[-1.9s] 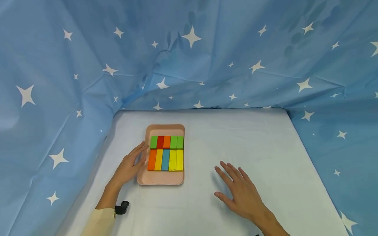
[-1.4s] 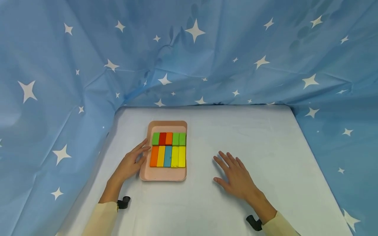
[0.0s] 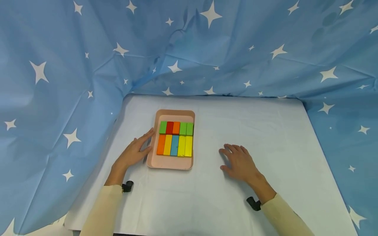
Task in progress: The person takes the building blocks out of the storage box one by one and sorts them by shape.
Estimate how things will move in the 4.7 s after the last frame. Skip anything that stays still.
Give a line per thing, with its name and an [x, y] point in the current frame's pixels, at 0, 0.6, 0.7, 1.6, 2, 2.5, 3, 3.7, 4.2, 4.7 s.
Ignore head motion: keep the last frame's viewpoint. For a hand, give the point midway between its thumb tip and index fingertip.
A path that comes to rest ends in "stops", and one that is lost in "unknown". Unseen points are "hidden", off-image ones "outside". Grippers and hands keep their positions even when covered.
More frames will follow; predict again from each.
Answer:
short green block: [190, 128] [190, 128] [190, 128] [190, 128] [189, 130] [189, 129] [193, 127] [240, 128] [252, 131] [256, 131]
right hand: [224, 159] [210, 144] [206, 142] [190, 130] [191, 129] [190, 129] [194, 127] [243, 128] [256, 130] [259, 131]

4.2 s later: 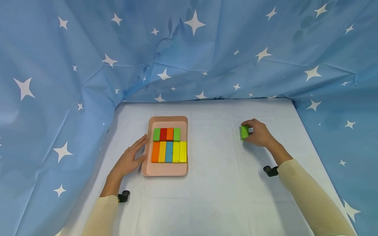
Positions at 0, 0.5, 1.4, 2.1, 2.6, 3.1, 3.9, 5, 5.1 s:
short green block: [177, 134] [177, 134] [177, 134] [177, 134] [177, 134] [176, 134] [178, 132] [227, 127] [229, 128]
right hand: [247, 131] [251, 132] [249, 130] [208, 125] [180, 130] [178, 134] [179, 132] [230, 127] [232, 128]

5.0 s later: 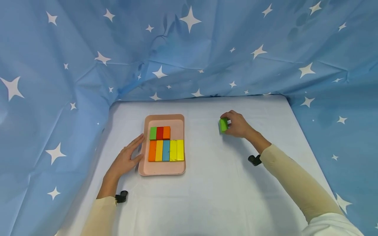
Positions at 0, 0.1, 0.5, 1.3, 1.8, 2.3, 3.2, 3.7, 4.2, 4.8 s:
short orange block: [167, 132] [167, 132] [167, 132] [167, 132] [167, 132] [167, 132] [165, 132] [164, 132] [174, 127] [207, 125]
right hand: [227, 125] [229, 125] [232, 127] [234, 128] [231, 123] [201, 123] [166, 133] [166, 132] [174, 129] [209, 124]

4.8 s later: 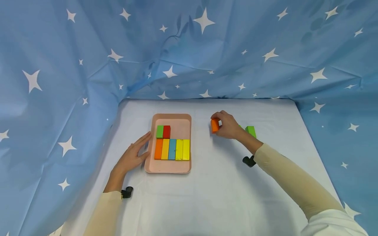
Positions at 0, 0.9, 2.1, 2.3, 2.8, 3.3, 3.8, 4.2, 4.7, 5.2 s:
short red block: [167, 132] [167, 132] [167, 132] [167, 132] [165, 132] [167, 130] [189, 121] [205, 125] [204, 130] [204, 130]
right hand: [216, 125] [224, 130] [178, 126] [171, 129] [167, 133] [169, 130] [191, 122] [209, 126] [208, 129] [208, 130]

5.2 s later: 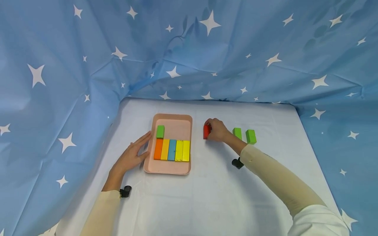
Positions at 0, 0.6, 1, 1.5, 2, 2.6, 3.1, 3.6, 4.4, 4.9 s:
short green block: [160, 132] [160, 132] [160, 132] [159, 132] [160, 130] [179, 121] [199, 123] [195, 130] stops
right hand: [209, 132] [202, 123] [178, 123] [161, 131] [161, 129] [181, 122] [201, 124] [197, 130] [196, 130] [190, 127]

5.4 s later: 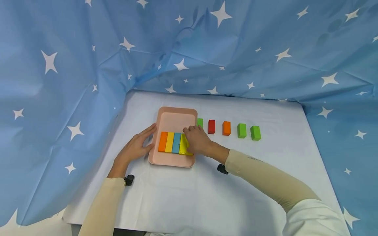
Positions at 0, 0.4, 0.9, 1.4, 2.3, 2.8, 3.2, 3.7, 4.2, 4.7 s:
long yellow block: [189, 148] [187, 147] [187, 145] [190, 143] [246, 151] [262, 156] stops
right hand: [188, 142] [190, 145] [189, 145] [189, 142] [246, 150] [262, 157] [263, 160] [261, 160] [248, 148] [195, 140]

